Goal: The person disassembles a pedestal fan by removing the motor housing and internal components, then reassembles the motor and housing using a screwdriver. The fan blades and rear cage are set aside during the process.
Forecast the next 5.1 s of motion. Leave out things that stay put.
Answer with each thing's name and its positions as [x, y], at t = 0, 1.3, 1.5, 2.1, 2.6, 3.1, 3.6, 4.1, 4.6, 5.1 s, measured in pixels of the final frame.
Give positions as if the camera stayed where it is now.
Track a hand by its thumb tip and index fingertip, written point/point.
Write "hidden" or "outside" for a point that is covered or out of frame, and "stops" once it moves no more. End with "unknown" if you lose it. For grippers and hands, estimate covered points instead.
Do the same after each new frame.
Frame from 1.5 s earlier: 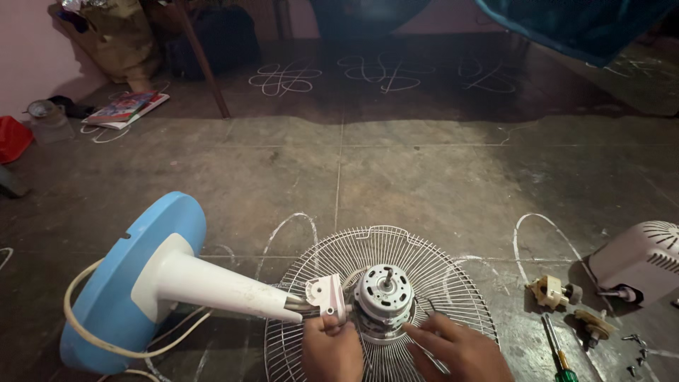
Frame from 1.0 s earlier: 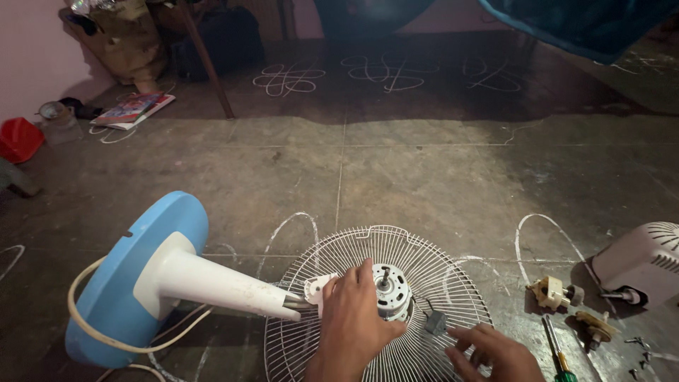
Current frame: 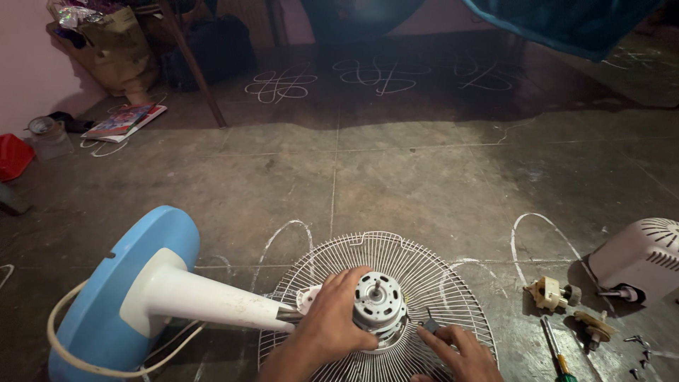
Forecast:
blue and white fan body with motor and cage: [303, 309] [300, 305] [295, 307] [289, 310] [290, 306] [289, 308] [287, 308] [288, 309] [269, 310] [302, 309]
left hand: [372, 348]/[362, 270] [367, 349]/[370, 263] [367, 354]/[355, 252] [373, 355]/[350, 274] [371, 331]/[353, 273] [368, 334]/[351, 271] [366, 339]/[355, 272] [347, 336]/[348, 272] [332, 287]/[324, 299] [420, 293]/[358, 235]
right hand: [412, 378]/[417, 326] [414, 378]/[416, 324] [417, 341]/[413, 298] [384, 347]/[366, 323] [378, 343]/[361, 315] [377, 327]/[358, 318] [380, 328]/[362, 322] outside/[374, 322] [492, 366]/[488, 322] [615, 284]/[592, 279]

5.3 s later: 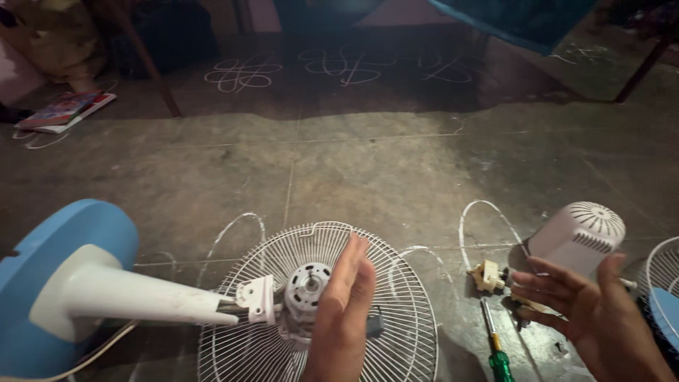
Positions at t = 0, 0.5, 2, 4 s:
white vented motor cover: [576, 242] [576, 242] [570, 247] [522, 216]
white plastic oscillation knob: [628, 284] [628, 284] [628, 284] [600, 269]
left hand: [363, 261]/[353, 238] [392, 239]/[442, 224] [592, 271]/[550, 229] [590, 279]/[588, 265]
right hand: [613, 249]/[534, 271] outside/[641, 243] outside/[671, 310] outside

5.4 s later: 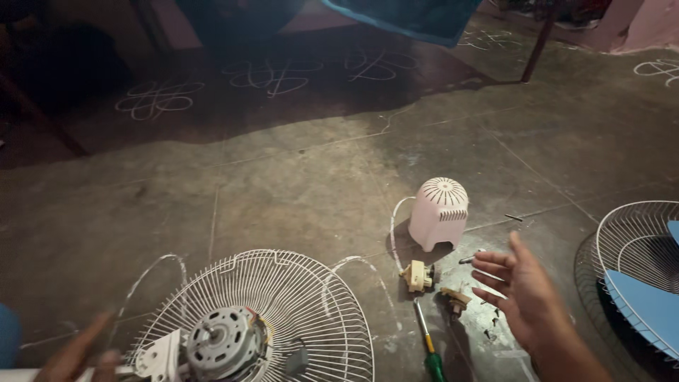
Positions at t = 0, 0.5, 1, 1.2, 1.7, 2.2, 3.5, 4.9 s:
blue and white fan body with motor and cage: [154, 361] [157, 358] [155, 359] [147, 362] [147, 362] [154, 357] [161, 353] [164, 331]
left hand: [124, 345]/[116, 311] [171, 352]/[160, 325] [169, 371]/[156, 327] outside/[184, 325] outside/[157, 329] [176, 358]/[158, 325] [143, 361]/outside [179, 377]/[147, 370]
right hand: [515, 237]/[476, 257] [339, 316]/[349, 306] outside/[314, 315] outside/[313, 314] outside/[317, 311] outside/[317, 311] outside/[314, 312] outside/[335, 370]

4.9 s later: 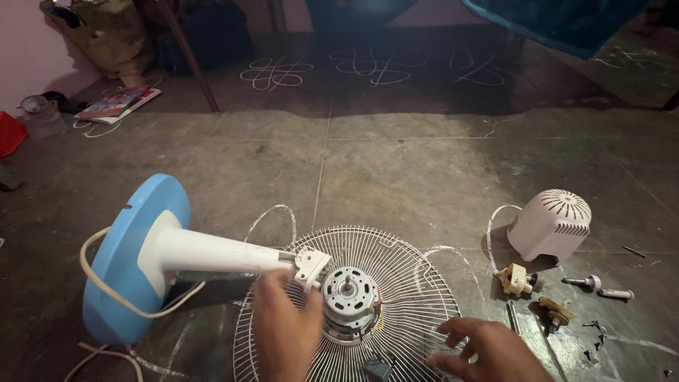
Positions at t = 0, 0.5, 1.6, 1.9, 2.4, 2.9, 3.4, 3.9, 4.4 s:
cream plastic gearbox housing: [517, 280] [517, 280] [517, 280] [517, 280] [517, 280] [517, 280] [517, 280] [522, 277] [528, 263]
small black wired capacitor: [377, 368] [383, 374] [359, 349] hidden hidden hidden hidden hidden hidden
left hand: [317, 302]/[291, 289] [383, 374]/[378, 367] [350, 332]/[353, 335] [385, 367]/[373, 357] [450, 353]/[422, 307] [541, 308]/[493, 270] [552, 309]/[508, 261] [534, 288]/[518, 275] [542, 277]/[524, 267]
right hand: [437, 366]/[440, 339] [402, 377]/[395, 364] [400, 351]/[399, 349] [404, 348]/[403, 338] [570, 257]/[537, 276] [676, 248]/[603, 270] [651, 240]/[589, 258] [647, 235]/[583, 253] [581, 242]/[559, 243]

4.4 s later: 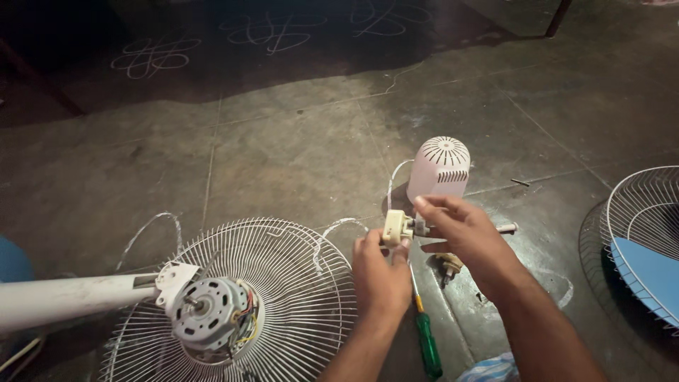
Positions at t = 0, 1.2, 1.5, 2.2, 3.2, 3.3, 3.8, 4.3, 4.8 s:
cream plastic gearbox housing: [399, 228] [285, 322] [295, 326] [278, 340] [271, 337] [271, 333] [253, 317] [224, 302] [199, 293]
left hand: [404, 244]/[389, 236] [265, 366]/[255, 309] [274, 363]/[264, 312] [279, 349]/[257, 323] [278, 363]/[243, 302] [276, 365]/[242, 304] [253, 349]/[217, 313] [196, 350]/[171, 295] [187, 329]/[159, 281]
right hand: [425, 204]/[416, 205] [278, 335]/[270, 301] [287, 335]/[277, 299] [288, 349]/[269, 305] [281, 336]/[274, 310] [282, 333]/[277, 310] [256, 314]/[259, 303] [202, 312]/[198, 300] [162, 317]/[153, 287]

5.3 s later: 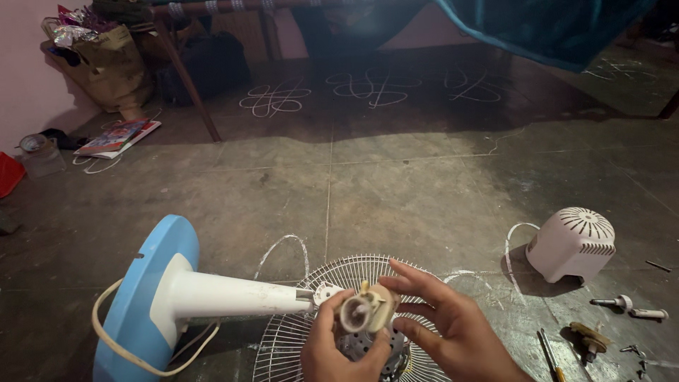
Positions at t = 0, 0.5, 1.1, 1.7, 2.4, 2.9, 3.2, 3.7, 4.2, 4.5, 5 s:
cream plastic gearbox housing: [369, 310] [365, 315] [377, 311] [363, 304] [368, 307] [375, 310] [374, 313] [378, 317] [382, 321] stops
left hand: [385, 333]/[355, 289] [382, 334]/[357, 289] [386, 337]/[362, 282] [356, 319]/[340, 278] [375, 314]/[339, 281] [391, 322]/[342, 287] [367, 307]/[340, 291] [353, 305]/[348, 293] [323, 294]/[323, 294] [317, 301]/[283, 281] [278, 331]/[270, 273]
right hand: [397, 328]/[389, 265] [400, 344]/[395, 273] [404, 331]/[392, 283] [393, 343]/[383, 294] [392, 339]/[386, 316] [390, 351]/[389, 320] [388, 349]/[400, 309] [378, 349]/[391, 286] [384, 376]/[396, 297] outside/[408, 297] outside/[467, 346]

